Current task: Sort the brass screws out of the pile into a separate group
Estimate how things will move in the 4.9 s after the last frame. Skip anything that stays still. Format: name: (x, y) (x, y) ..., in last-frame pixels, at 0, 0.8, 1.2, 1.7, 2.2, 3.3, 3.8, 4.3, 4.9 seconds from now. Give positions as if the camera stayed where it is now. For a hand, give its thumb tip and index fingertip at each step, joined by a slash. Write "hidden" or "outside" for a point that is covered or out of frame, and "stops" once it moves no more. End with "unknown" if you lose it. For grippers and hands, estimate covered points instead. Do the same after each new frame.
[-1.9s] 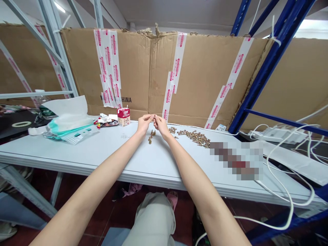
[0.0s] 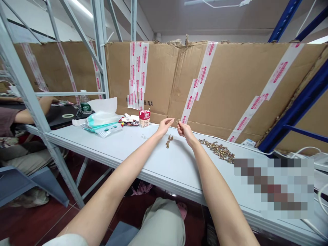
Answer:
small brass screw: hidden (172, 138) (176, 137) (179, 131) (174, 127) (173, 124) (174, 122) stops
left hand: (173, 120)/(175, 120) (146, 134)/(144, 129) (145, 135)/(144, 128) (145, 133)/(144, 127) (171, 128)/(170, 126) (174, 124)/(172, 124) (174, 122)/(174, 122) stops
right hand: (179, 121)/(179, 129) (174, 139)/(172, 138) (177, 137)/(176, 137) (179, 133)/(177, 131) (174, 127)/(175, 129) (172, 125)/(172, 125) (174, 122)/(172, 125) (175, 119)/(173, 127) (175, 119)/(173, 127)

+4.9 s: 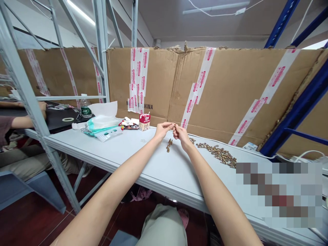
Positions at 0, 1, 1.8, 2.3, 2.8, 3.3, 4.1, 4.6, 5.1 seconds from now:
small brass screw: hidden hidden hidden hidden (171, 142) (175, 141) (171, 131) (172, 130) (172, 127)
left hand: (175, 125)/(175, 125) (175, 125)/(175, 124) (175, 126)/(176, 124) (156, 133)/(156, 132) (147, 142)/(144, 133) (145, 140)/(144, 133) (169, 129)/(168, 130) (172, 131)/(172, 130) (173, 127)/(172, 126)
right hand: (176, 123)/(173, 131) (175, 124)/(175, 129) (177, 123)/(177, 131) (177, 142)/(177, 140) (173, 143)/(173, 143) (177, 142)/(176, 141) (170, 131)/(171, 133) (172, 131)/(172, 132) (173, 128)/(174, 128)

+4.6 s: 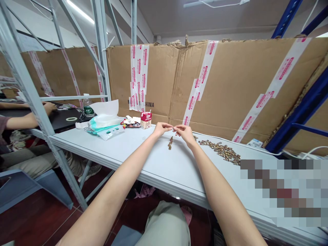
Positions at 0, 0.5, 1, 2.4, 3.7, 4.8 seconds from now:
small brass screw: (173, 128) (173, 124) (174, 123) (176, 120) stops
left hand: (174, 129)/(174, 128) (174, 124)/(173, 124) (175, 123)/(175, 122) (176, 120)/(176, 119) (176, 120)/(177, 119) (176, 120)/(176, 121)
right hand: (173, 128)/(173, 129) (174, 125)/(175, 125) (175, 124)/(174, 125) (176, 119)/(175, 127) unknown

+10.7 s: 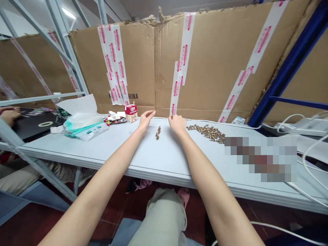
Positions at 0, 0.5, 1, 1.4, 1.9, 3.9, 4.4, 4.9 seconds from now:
small brass screw: hidden hidden (160, 129) (163, 122) (158, 119) (160, 112) stops
left hand: (156, 112)/(156, 112) (143, 124)/(140, 122) (139, 129)/(139, 126) (138, 135)/(136, 130) (150, 121)/(148, 123) (159, 113)/(160, 112) stops
right hand: (171, 117)/(171, 121) (162, 129)/(161, 124) (162, 129)/(162, 129) (164, 124)/(163, 123) (159, 120)/(158, 119) unknown

